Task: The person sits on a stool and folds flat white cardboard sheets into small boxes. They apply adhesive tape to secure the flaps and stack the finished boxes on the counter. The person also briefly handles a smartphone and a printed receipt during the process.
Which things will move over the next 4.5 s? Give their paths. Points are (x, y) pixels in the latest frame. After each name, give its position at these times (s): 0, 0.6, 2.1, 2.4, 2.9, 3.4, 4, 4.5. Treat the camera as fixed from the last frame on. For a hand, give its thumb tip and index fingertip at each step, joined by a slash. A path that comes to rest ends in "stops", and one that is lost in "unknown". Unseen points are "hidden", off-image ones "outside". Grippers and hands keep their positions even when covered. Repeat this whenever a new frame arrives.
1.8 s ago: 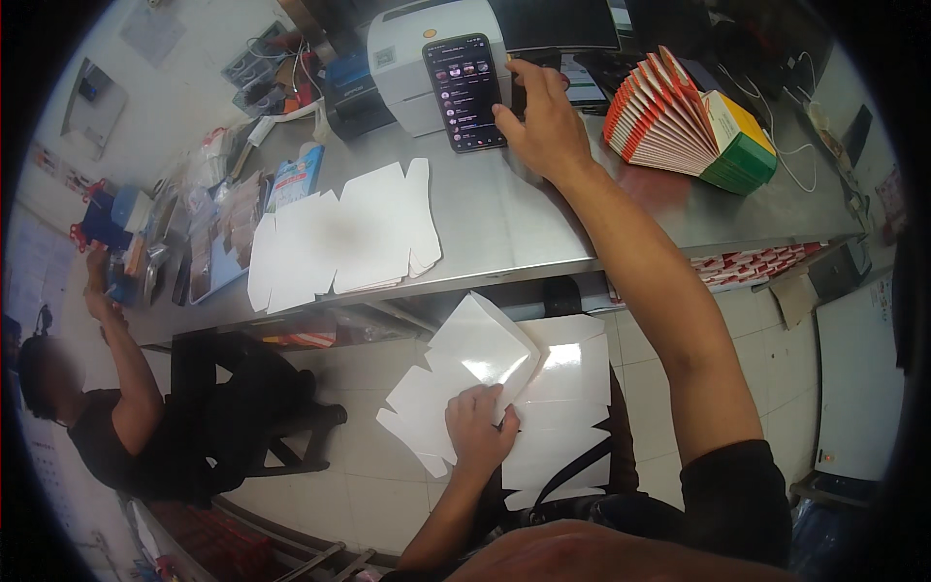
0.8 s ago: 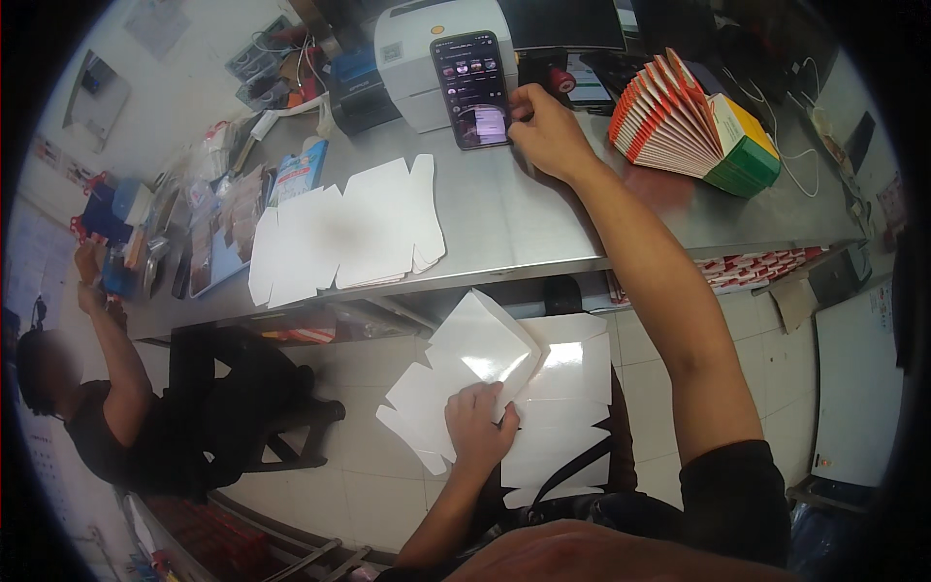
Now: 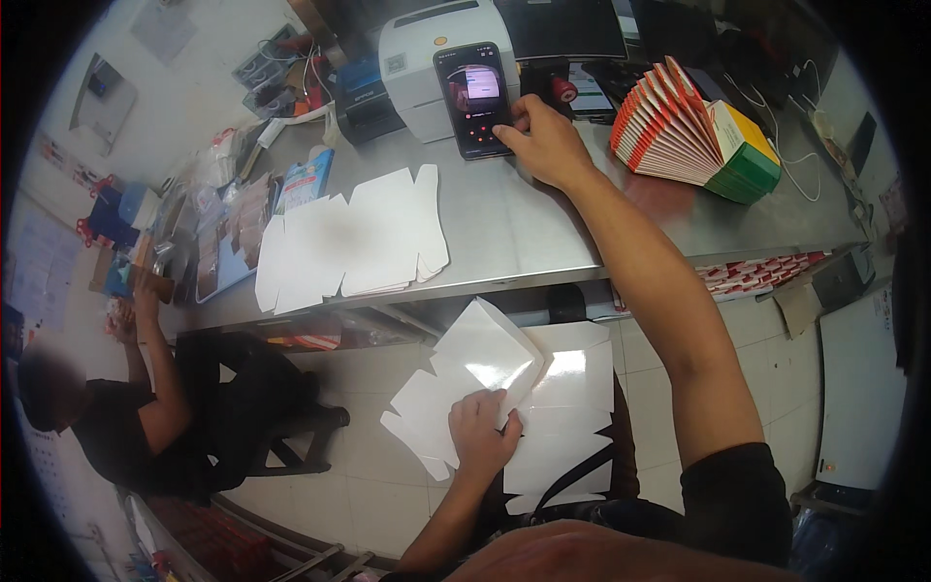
printed cardboard food box with white inside: (465, 383) (465, 389) (460, 415) (460, 416) (446, 409) (460, 411) (480, 455) (490, 475)
left hand: (512, 413)/(502, 393) (512, 419)/(502, 400) (509, 442)/(497, 425) (500, 439)/(492, 425) (470, 443)/(466, 428) (499, 449)/(498, 436) (495, 440)/(496, 433) (502, 452)/(503, 447)
right hand: (500, 131)/(518, 115) (508, 127)/(523, 113) (498, 104)/(515, 50) (515, 234)/(520, 194) (472, 457)/(469, 415) (507, 420)/(497, 410) (514, 443)/(509, 426) (520, 455)/(518, 448)

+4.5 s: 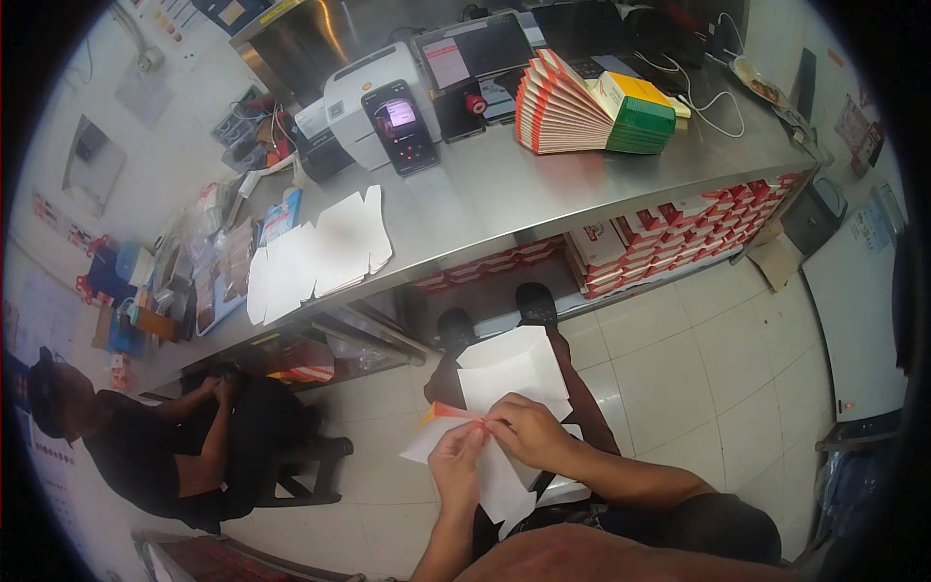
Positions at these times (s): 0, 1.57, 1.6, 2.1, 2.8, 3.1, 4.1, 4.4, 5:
printed cardboard food box with white inside: (468, 451) (436, 430) (436, 428) (399, 435) (439, 365) (420, 409) (415, 381) (410, 402) (410, 405)
left hand: (477, 428)/(479, 425) (451, 438)/(445, 423) (451, 438)/(444, 423) (411, 421)/(405, 415) (490, 438)/(474, 419) (467, 415)/(465, 411) (461, 405)/(461, 400) (471, 410)/(463, 400) (474, 411)/(475, 402)
right hand: (492, 427)/(490, 421) (468, 443)/(467, 436) (468, 442)/(467, 435) (456, 470)/(450, 427) (492, 396)/(487, 396) (489, 403)/(485, 393) (477, 410)/(473, 401) (484, 417)/(479, 406) (489, 417)/(481, 408)

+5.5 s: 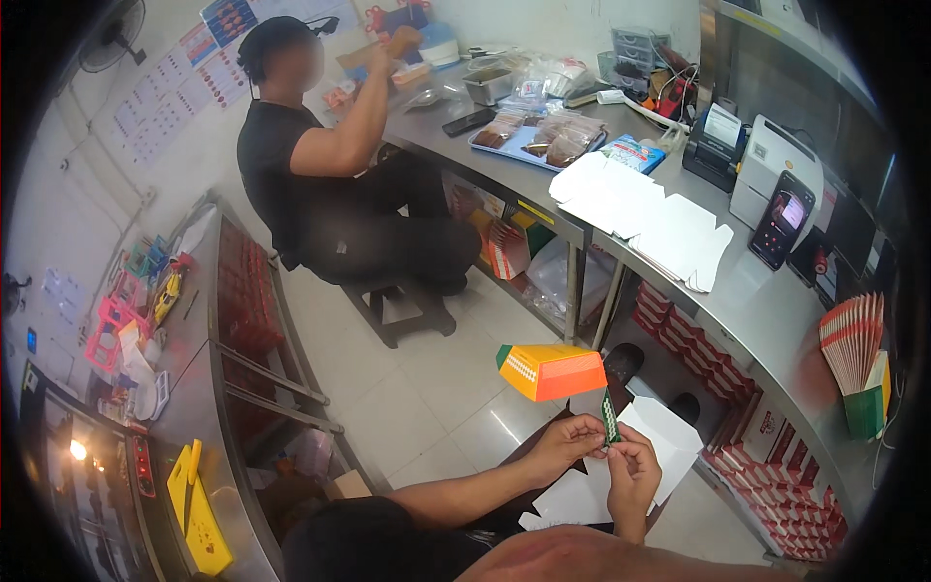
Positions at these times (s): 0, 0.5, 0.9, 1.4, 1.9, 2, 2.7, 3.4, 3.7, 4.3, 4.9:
printed cardboard food box with white inside: (570, 378) (567, 381) (564, 383) (576, 381) (571, 471) (571, 469) (584, 412) (554, 389) (576, 385) (596, 409) (590, 397)
left hand: (599, 437)/(606, 435) (599, 434)/(606, 427) (594, 437)/(602, 430) (594, 456)/(598, 445) (567, 431)/(565, 432) (562, 429)/(562, 429) (593, 406)/(603, 389) (599, 407)/(598, 400) (611, 402)/(613, 394) (613, 408)/(618, 402) (608, 414)/(613, 397)
right hand: (612, 452)/(613, 445) (607, 447)/(609, 442) (599, 452)/(605, 447) (603, 456)/(620, 441) (663, 429)/(629, 429) (647, 433)/(618, 433) (612, 422)/(616, 403) (601, 418)/(606, 403) (621, 413)/(624, 402) (636, 415)/(633, 409) (627, 421)/(626, 410)

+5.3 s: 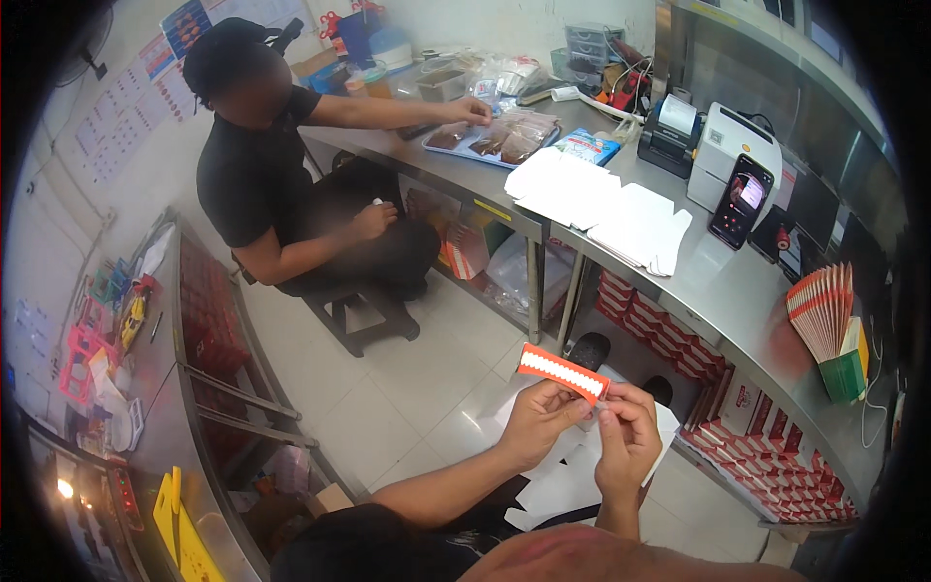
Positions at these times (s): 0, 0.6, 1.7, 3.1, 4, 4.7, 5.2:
printed cardboard food box with white inside: (560, 396) (545, 403) (542, 385) (555, 389) (527, 398) (532, 421) (559, 398)
left hand: (584, 404)/(593, 384) (563, 403)/(568, 389) (571, 394)/(568, 380) (480, 432)/(506, 415) (394, 238)/(375, 217) (557, 465)/(556, 449) (588, 410)/(591, 399)
right hand: (602, 413)/(604, 407) (574, 416)/(580, 410) (584, 426)/(586, 411) (585, 414)/(586, 401) (558, 422)/(561, 413) (583, 422)/(585, 410) (603, 446)/(608, 431)

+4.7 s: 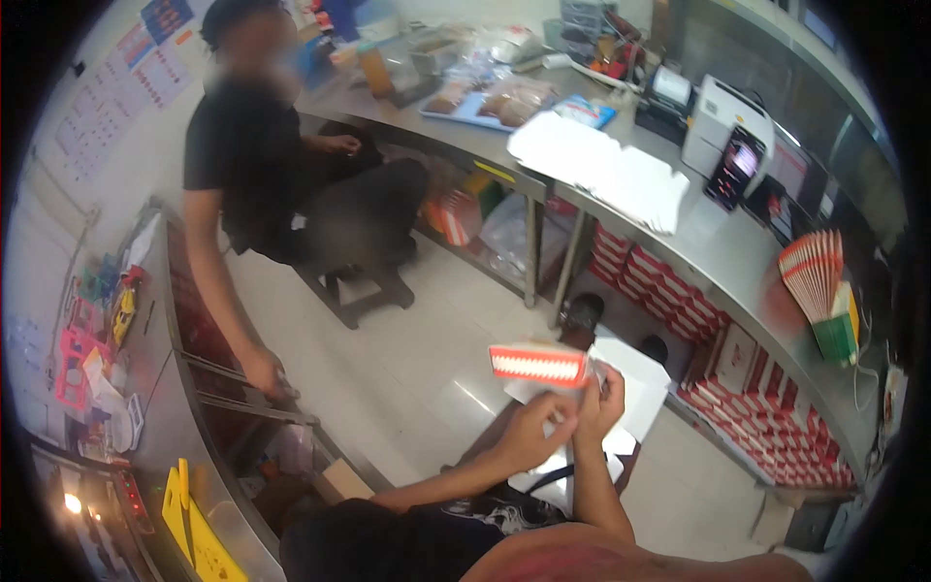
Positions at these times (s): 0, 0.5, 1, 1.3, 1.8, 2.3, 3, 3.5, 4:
printed cardboard food box with white inside: (541, 378) (571, 351) (544, 367) (550, 346) (551, 343) (555, 356) (561, 346) (571, 370) (553, 362)
left hand: (571, 419)/(568, 404) (599, 363)/(600, 352) (587, 372)/(592, 356) (586, 362)/(587, 344) (577, 351)/(574, 326) (569, 357)/(574, 333) (579, 349)/(575, 328) (590, 401)/(600, 361) (587, 364)/(586, 356)
right hand: (591, 377)/(592, 365) (615, 397)/(620, 382) (602, 369)/(610, 354) (605, 363)/(607, 350) (607, 351)/(600, 345) (601, 362)/(599, 358) (589, 370)/(601, 357) (613, 367)/(605, 365) (602, 377)/(602, 375)

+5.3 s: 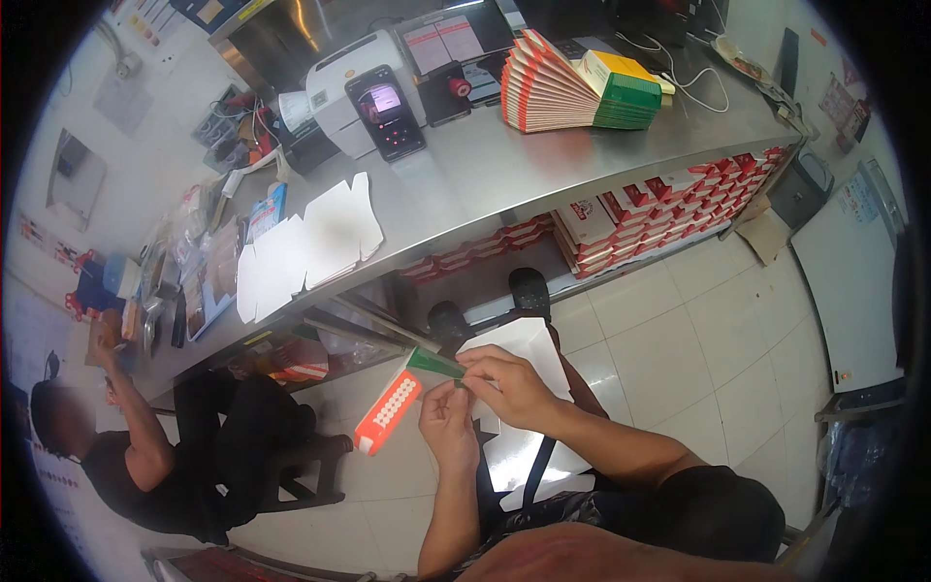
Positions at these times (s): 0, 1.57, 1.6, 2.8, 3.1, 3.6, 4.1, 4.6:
printed cardboard food box with white inside: (413, 393) (422, 384) (421, 383) (419, 387) (410, 409) (439, 472) (465, 520) (454, 512)
left hand: (459, 391)/(455, 384) (466, 385)/(460, 375) (467, 385)/(460, 375) (466, 389)/(464, 380) (450, 423)/(440, 409) (438, 510)/(424, 502) (398, 524)/(413, 513) (437, 514)/(444, 502)
right hand: (471, 383)/(468, 381) (481, 379)/(480, 373) (481, 380)/(481, 374) (478, 395)/(480, 385) (462, 419)/(442, 380) (432, 434)/(410, 421) (405, 490)/(414, 489) (421, 498)/(434, 499)

